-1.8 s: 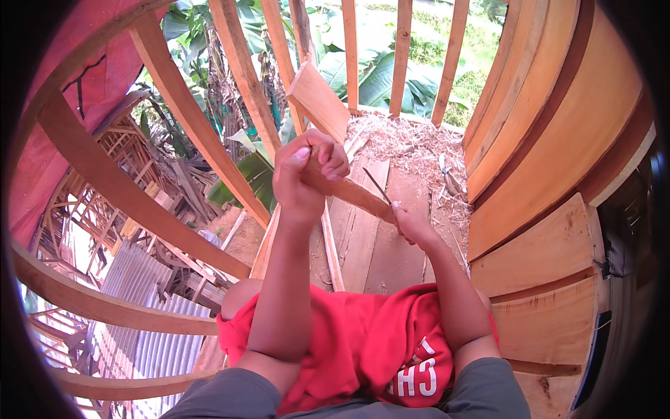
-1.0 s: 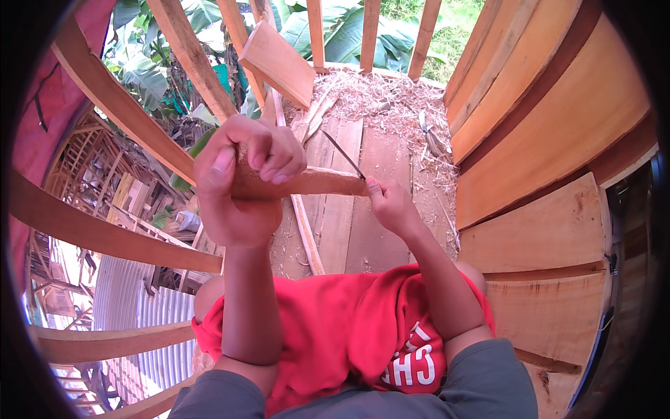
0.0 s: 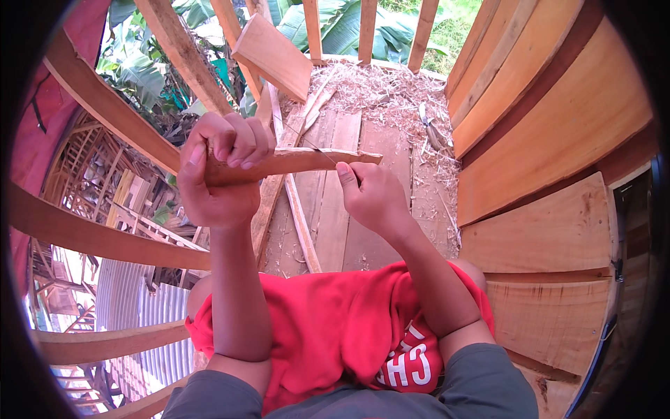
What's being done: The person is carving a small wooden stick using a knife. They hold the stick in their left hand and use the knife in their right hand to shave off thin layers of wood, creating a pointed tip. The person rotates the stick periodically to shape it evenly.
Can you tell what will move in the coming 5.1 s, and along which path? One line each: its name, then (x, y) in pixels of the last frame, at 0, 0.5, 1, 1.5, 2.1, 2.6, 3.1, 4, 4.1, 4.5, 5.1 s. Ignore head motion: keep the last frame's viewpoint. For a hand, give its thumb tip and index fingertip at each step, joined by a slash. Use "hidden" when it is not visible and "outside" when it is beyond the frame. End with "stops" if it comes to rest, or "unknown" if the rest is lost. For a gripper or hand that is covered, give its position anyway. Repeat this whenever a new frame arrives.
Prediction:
flat tapered wooden stick: (288, 161) (297, 164) (282, 159) (292, 162) (287, 162) (290, 165) (288, 167) (281, 167) (291, 169) (300, 165) (314, 173)
thin-bladed carving knife: (322, 153) (341, 144) (347, 125) (334, 139) (321, 144) (338, 145) (336, 143) (332, 146) (341, 145) (342, 140) (337, 147)
left hand: (196, 148)/(220, 156) (210, 147)/(238, 159) (197, 145)/(222, 154) (211, 143)/(248, 152) (212, 149)/(233, 121) (228, 151)/(250, 137) (217, 151)/(265, 153) (209, 153)/(258, 158) (222, 153)/(270, 161) (225, 150)/(263, 155) (230, 155)/(271, 160)
right hand: (345, 162)/(359, 185) (352, 156)/(355, 177) (360, 147)/(362, 173) (353, 154)/(355, 176) (349, 157)/(356, 181) (357, 155)/(361, 171) (354, 156)/(360, 169) (353, 156)/(355, 171) (362, 157)/(364, 170) (358, 158)/(359, 178) (354, 158)/(358, 176)

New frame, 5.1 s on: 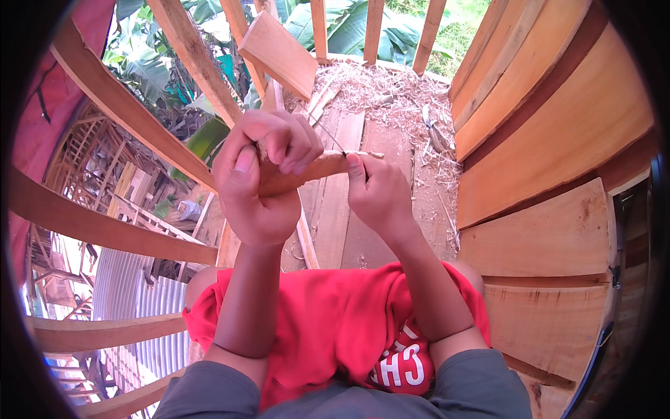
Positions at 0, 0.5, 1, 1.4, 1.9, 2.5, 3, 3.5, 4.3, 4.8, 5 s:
flat tapered wooden stick: (314, 169) (306, 164) (301, 169) (285, 157) (320, 149) (358, 178) (348, 172) (348, 170) (351, 172) (346, 169) (336, 169)
thin-bladed carving knife: (338, 147) (368, 150) (351, 139) (339, 150) (341, 143) (336, 157) (349, 149) (350, 145) (370, 151) (371, 151) (352, 144)
left hand: (235, 148)/(273, 155) (226, 148)/(269, 156) (237, 149)/(274, 154) (206, 136)/(234, 138) (254, 140)/(264, 145) (271, 167)/(305, 187) (263, 149)/(295, 167) (264, 149)/(294, 168) (282, 159)/(302, 174) (269, 158)/(286, 171) (249, 156)/(277, 169)
right hand: (355, 158)/(359, 177) (371, 157)/(372, 179) (368, 154)/(371, 176) (356, 160)/(365, 178) (361, 151)/(365, 174) (379, 155)/(376, 179) (377, 156)/(371, 179) (376, 152)/(372, 177) (387, 153)/(381, 172) (386, 154)/(382, 173) (374, 151)/(368, 170)

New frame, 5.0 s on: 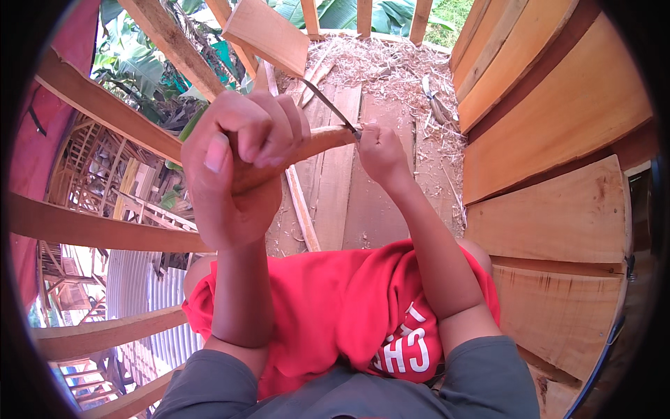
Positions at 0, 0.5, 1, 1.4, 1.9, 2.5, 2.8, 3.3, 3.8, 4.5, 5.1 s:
flat tapered wooden stick: (304, 148) (289, 143) (297, 147) (296, 142) (302, 146) (299, 148) (297, 147) (295, 142) (284, 141) stops
thin-bladed carving knife: (344, 120) (347, 120) (332, 118) (356, 126) (363, 126) (343, 127) (348, 123) (376, 106) (367, 126) (362, 119) (361, 122)
left hand: (200, 145)/(240, 155) (187, 138)/(212, 146) (214, 147)/(238, 154) (193, 132)/(229, 140) (219, 139)/(240, 146) (204, 145)/(250, 157) (206, 144)/(247, 156) (211, 152)/(233, 169) (193, 151)/(223, 164) (196, 152)/(225, 163) (200, 151)/(230, 166)
right hand: (368, 126)/(363, 146) (368, 130)/(368, 152) (370, 128)/(368, 150) (372, 130)/(369, 151) (376, 127)/(374, 147) (375, 125)/(373, 144) (380, 128)/(380, 145) (383, 119)/(382, 133) (376, 133)/(372, 147) (366, 128)/(365, 148) (365, 123)/(376, 150)

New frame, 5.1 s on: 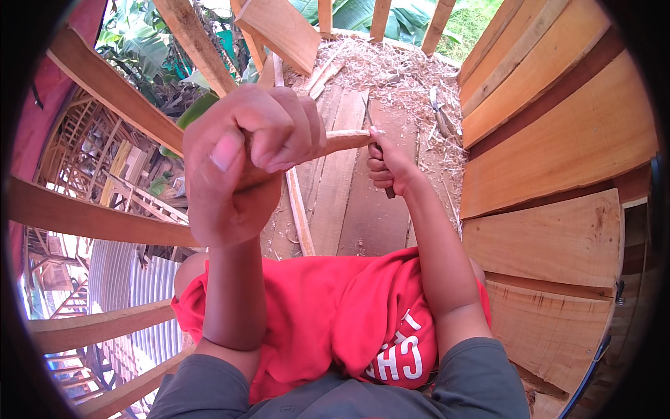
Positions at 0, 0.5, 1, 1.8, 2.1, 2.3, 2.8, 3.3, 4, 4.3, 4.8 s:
flat tapered wooden stick: (323, 144) (314, 145) (281, 139) (241, 133) (202, 140) (196, 149) (235, 156) (196, 188) (178, 181) (163, 159) (177, 153)
thin-bladed carving knife: (372, 126) (439, 110) (443, 137) (398, 192) (427, 142) (406, 200) (378, 164) (439, 156) (416, 206) (406, 180) (394, 159)
right hand: (375, 128)/(384, 156) (430, 117)/(435, 143) (438, 147)/(445, 157) (412, 194)/(410, 188) (425, 163)/(429, 153) (414, 196)/(409, 188) (390, 176)/(389, 167) (433, 170)/(434, 162) (435, 199)/(426, 191) (417, 182)/(407, 173) (409, 166)/(402, 161)

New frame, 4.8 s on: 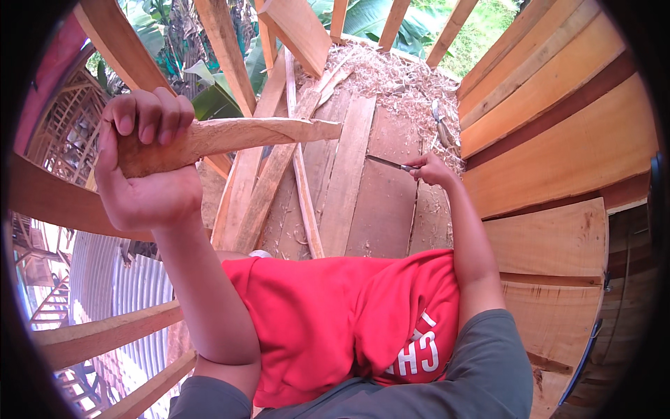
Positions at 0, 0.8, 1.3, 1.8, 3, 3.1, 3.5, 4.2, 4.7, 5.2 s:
flat tapered wooden stick: (232, 135) (233, 141) (238, 138) (235, 139) (260, 143) (257, 146) (274, 156) (252, 155) stops
thin-bladed carving knife: (399, 166) (404, 165) (425, 132) (396, 161) (383, 166) (380, 165) (378, 172) (402, 137) (386, 159) (400, 149)
left hand: (107, 137)/(125, 130) (124, 134)/(149, 125) (123, 131)/(149, 124) (125, 133)/(149, 126) (142, 128)/(163, 128) (142, 129)/(165, 128) (160, 127)/(195, 126) (149, 125)/(175, 130) (145, 123)/(175, 122) (147, 125)/(182, 123)
right hand: (412, 173)/(405, 168) (418, 171)/(413, 162) (424, 148)/(425, 142) (407, 164)/(407, 164) (389, 170)/(390, 162) (387, 172)/(388, 168) (381, 181)/(381, 181) (405, 153)/(403, 152) (391, 166)/(392, 161) (408, 160)/(404, 162)

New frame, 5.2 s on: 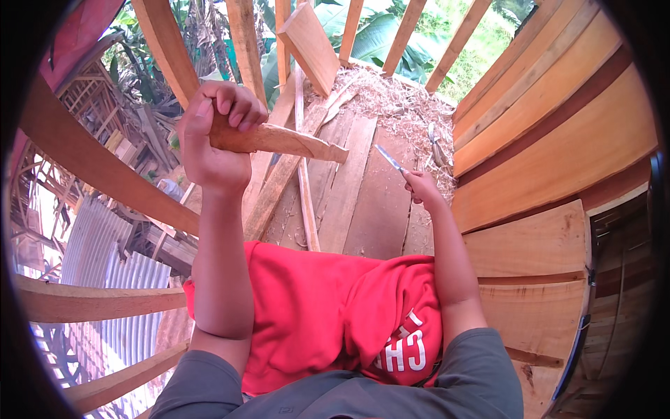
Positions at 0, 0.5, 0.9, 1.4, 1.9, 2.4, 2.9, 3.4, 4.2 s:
flat tapered wooden stick: (278, 139) (312, 150) (348, 149) (381, 160) (396, 161) (394, 161) (398, 157) (378, 154) (386, 159)
thin-bladed carving knife: (396, 166) (352, 147) (334, 150) (344, 158) (366, 152) (348, 151) (360, 155) stops
left hand: (202, 106)/(226, 111) (251, 132)/(272, 153) (282, 151)/(290, 173) (321, 151)/(328, 174) (337, 144)/(345, 164) (341, 153)/(346, 172) (355, 159)/(353, 181) (322, 150)/(329, 178) (336, 163)/(337, 189)
right hand: (402, 175)/(399, 177) (362, 163)/(357, 180) (356, 154)/(349, 184) (373, 160)/(364, 182) (381, 160)/(370, 179) (370, 162)/(358, 183) (378, 163)/(369, 184) stops

